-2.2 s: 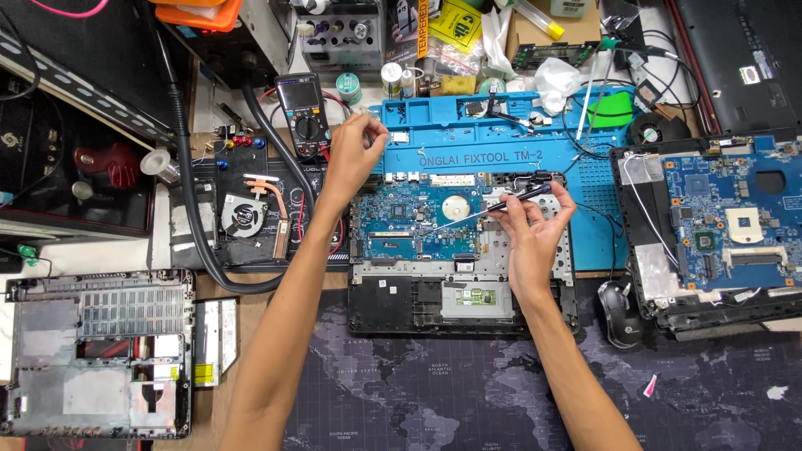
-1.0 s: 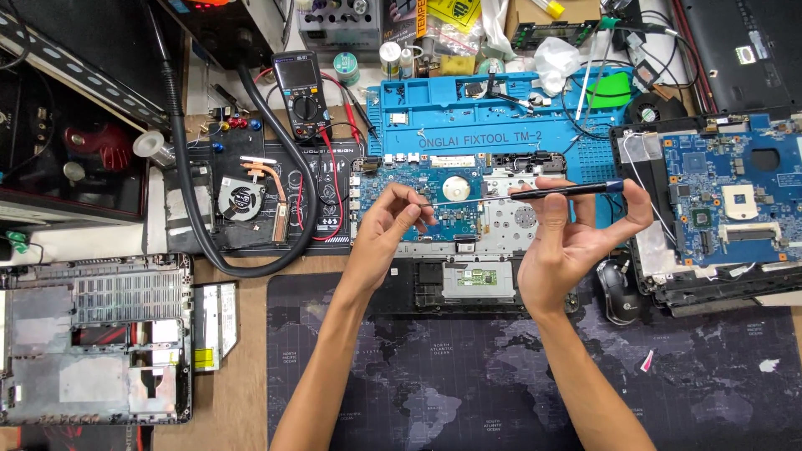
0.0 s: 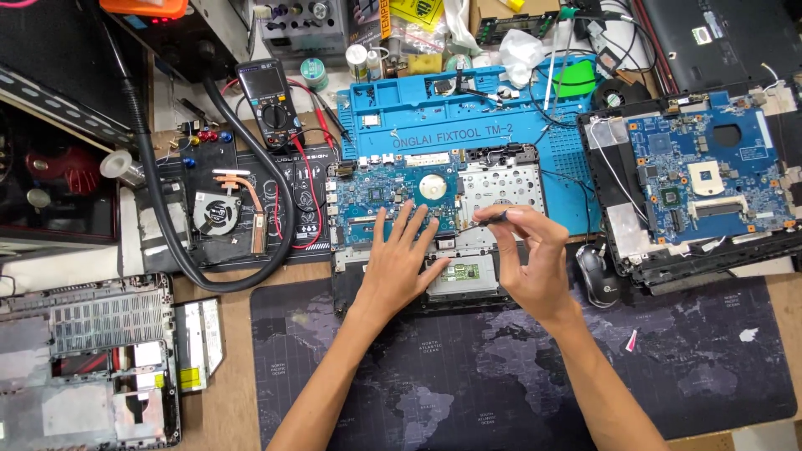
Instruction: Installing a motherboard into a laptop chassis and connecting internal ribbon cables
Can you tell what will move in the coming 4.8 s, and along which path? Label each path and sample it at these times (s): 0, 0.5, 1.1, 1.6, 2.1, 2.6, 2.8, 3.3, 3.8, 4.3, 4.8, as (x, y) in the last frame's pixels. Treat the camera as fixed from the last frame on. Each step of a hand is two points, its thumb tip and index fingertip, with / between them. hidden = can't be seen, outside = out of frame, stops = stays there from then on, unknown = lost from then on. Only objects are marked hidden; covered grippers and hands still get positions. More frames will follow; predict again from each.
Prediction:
black precision screwdriver with blue cap: (491, 219) (488, 224) (490, 222) (492, 224) (480, 219) (476, 213) (442, 182) (250, 73) (238, 40) (219, 16) hidden
left hand: (450, 260)/(438, 224) (448, 257)/(437, 224) (447, 257)/(437, 224) (447, 258)/(436, 224) (445, 258)/(436, 224) (348, 196)/(347, 176) (335, 187)/(335, 166) (320, 188)/(319, 165) stops
right hand: (494, 224)/(513, 211) (474, 229)/(511, 218) (493, 222)/(517, 212) (488, 222)/(524, 216) (494, 216)/(509, 206) (490, 205)/(513, 194) (443, 189)/(473, 179) (261, 85)/(255, 88) (246, 52)/(235, 52) (218, 26)/(216, 25) (284, 46)/(270, 4)

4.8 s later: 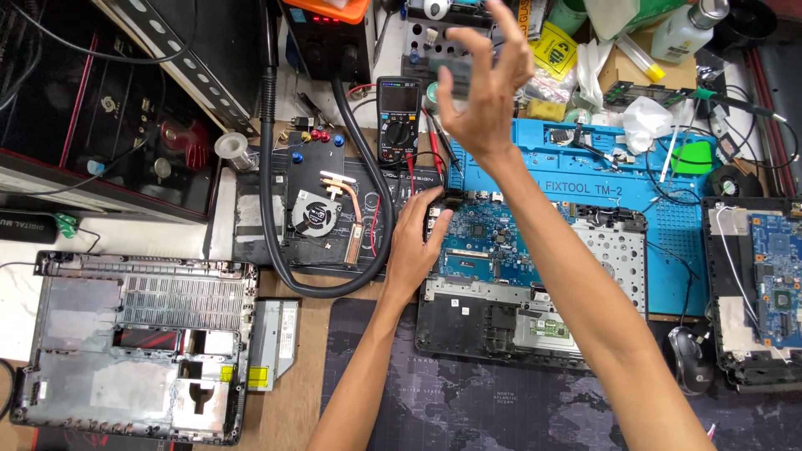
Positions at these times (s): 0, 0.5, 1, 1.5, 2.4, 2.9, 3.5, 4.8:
metal tweezers: hidden hidden hidden hidden hidden hidden (573, 282) (557, 290)
left hand: (447, 213)/(443, 190) (450, 214)/(445, 189) (453, 215)/(449, 191) (453, 231)/(455, 211) (453, 265)/(455, 244) (459, 269)/(459, 245) (532, 306)/(538, 281) (535, 305)/(538, 282)
right hand: (444, 68)/(455, 29) (464, 44)/(469, 46) (545, 65)/(546, 56) (615, 286)/(623, 269) (641, 283)/(648, 281) (648, 284)/(659, 283) (585, 294)/(577, 279) (581, 299)/(567, 297)

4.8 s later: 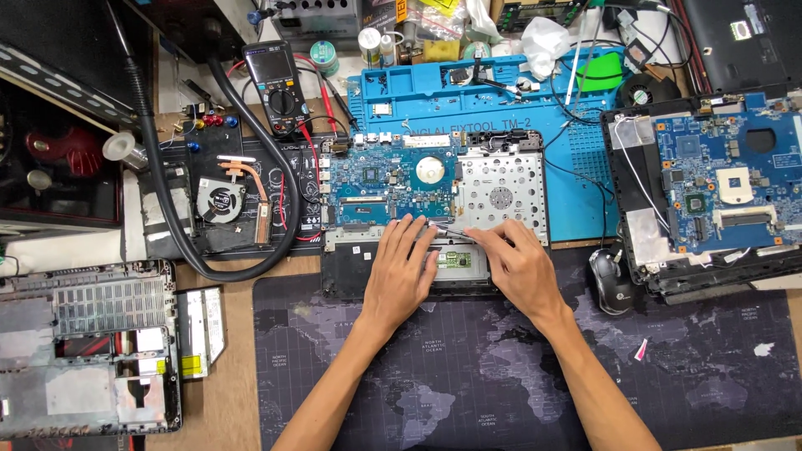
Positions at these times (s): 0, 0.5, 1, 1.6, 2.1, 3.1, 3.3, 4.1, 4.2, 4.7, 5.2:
metal tweezers: (459, 233) (456, 233) (458, 230) (458, 227) (459, 228) (493, 225) (486, 220) (480, 218) stops
left hand: (437, 252)/(436, 229) (436, 252)/(436, 229) (437, 251)/(436, 228) (437, 251)/(443, 229) (434, 231)/(425, 223) (436, 227)/(425, 227) stops
right hand: (484, 238)/(469, 238) (486, 239)/(469, 238) (489, 238)/(470, 236) (491, 237)/(468, 233) (494, 238)/(469, 233) (473, 223)/(473, 206) (470, 213)/(462, 196) (474, 218)/(470, 211) (472, 219)/(469, 213) (470, 223)/(466, 219) (469, 224)/(463, 216)

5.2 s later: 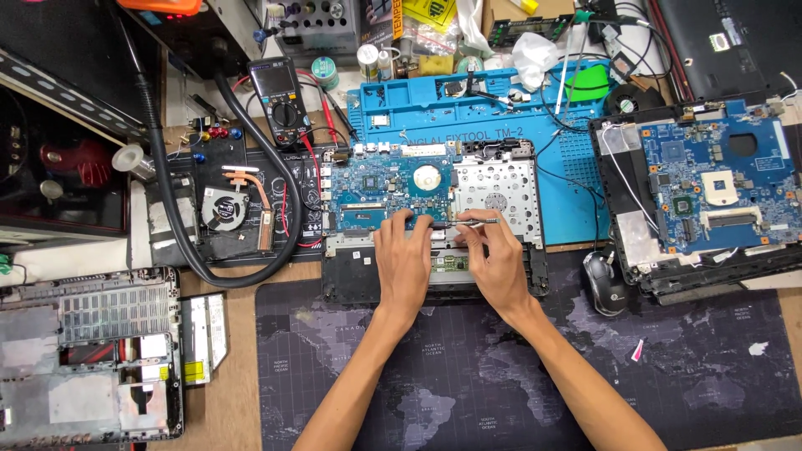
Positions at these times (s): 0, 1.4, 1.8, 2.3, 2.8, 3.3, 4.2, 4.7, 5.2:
left hand: (429, 231)/(429, 227) (436, 234)/(430, 232) (437, 236)/(431, 231) (434, 235)/(430, 231) (434, 233)/(429, 231) (432, 231)/(430, 232) (433, 232)/(430, 232) (421, 231)/(426, 230) (412, 231)/(421, 231)
right hand: (466, 228)/(460, 220) (492, 222)/(474, 215) (483, 223)/(473, 215) (479, 217)/(475, 214) (467, 221)/(466, 215) (465, 225)/(463, 220) (461, 224)/(455, 226) (462, 223)/(458, 222) (463, 223)/(461, 222)

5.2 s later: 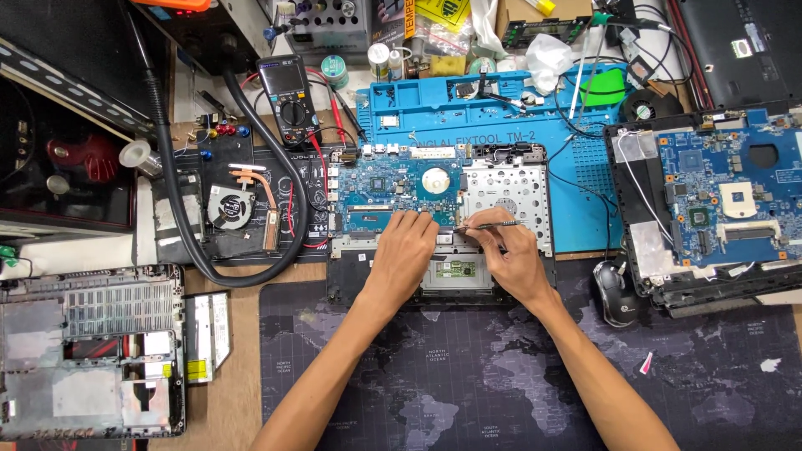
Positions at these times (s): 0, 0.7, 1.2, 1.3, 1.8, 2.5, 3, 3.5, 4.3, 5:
open laptop chassis with blue motherboard: (441, 224) (441, 224) (441, 224) (441, 224) (439, 229) (453, 245) stops
metal tweezers: (489, 225) (489, 225) (533, 209) (563, 203) (542, 224) (536, 223) (493, 224) (503, 231) (414, 190) (400, 143)
left hand: (419, 235)/(429, 235) (426, 233)/(431, 235) (388, 238)/(385, 221) (363, 237)/(357, 223) (350, 233)/(350, 221) (350, 262)/(352, 251) (352, 198)/(348, 184) (352, 194)/(353, 191) stops
right hand: (472, 229)/(470, 228) (471, 226)/(468, 228) (515, 219)/(508, 215) (535, 216)/(524, 224) (545, 216)/(528, 238) (529, 232)/(521, 244) (489, 249)/(519, 187) (503, 241)/(494, 221) (415, 192)/(399, 171) (380, 157)/(385, 147)

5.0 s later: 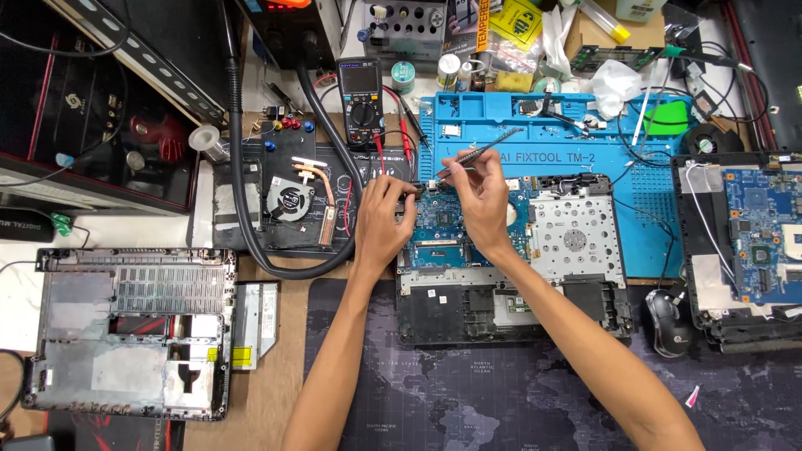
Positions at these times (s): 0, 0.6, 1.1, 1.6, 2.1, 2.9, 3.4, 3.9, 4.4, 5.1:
metal tweezers: (475, 154) (468, 166) (457, 173) (456, 173) (456, 174) (457, 174) (459, 172) (453, 176) (459, 172) (460, 171)
left hand: (410, 197)/(415, 196) (410, 198)/(414, 196) (410, 199)/(416, 197) (411, 198)/(416, 195) (412, 193)/(416, 192) (413, 194)/(413, 193) (414, 193)/(414, 193) (419, 183)/(421, 184) (414, 193)/(414, 193) (412, 194)/(407, 194)
right hand: (453, 166)/(459, 157) (434, 173)/(455, 168) (428, 180)/(447, 177) (426, 180)/(443, 179) (427, 179)/(444, 180) (427, 179)/(444, 181) (431, 179)/(447, 179) (426, 181)/(442, 181) (430, 179)/(446, 180) (432, 176)/(449, 176)

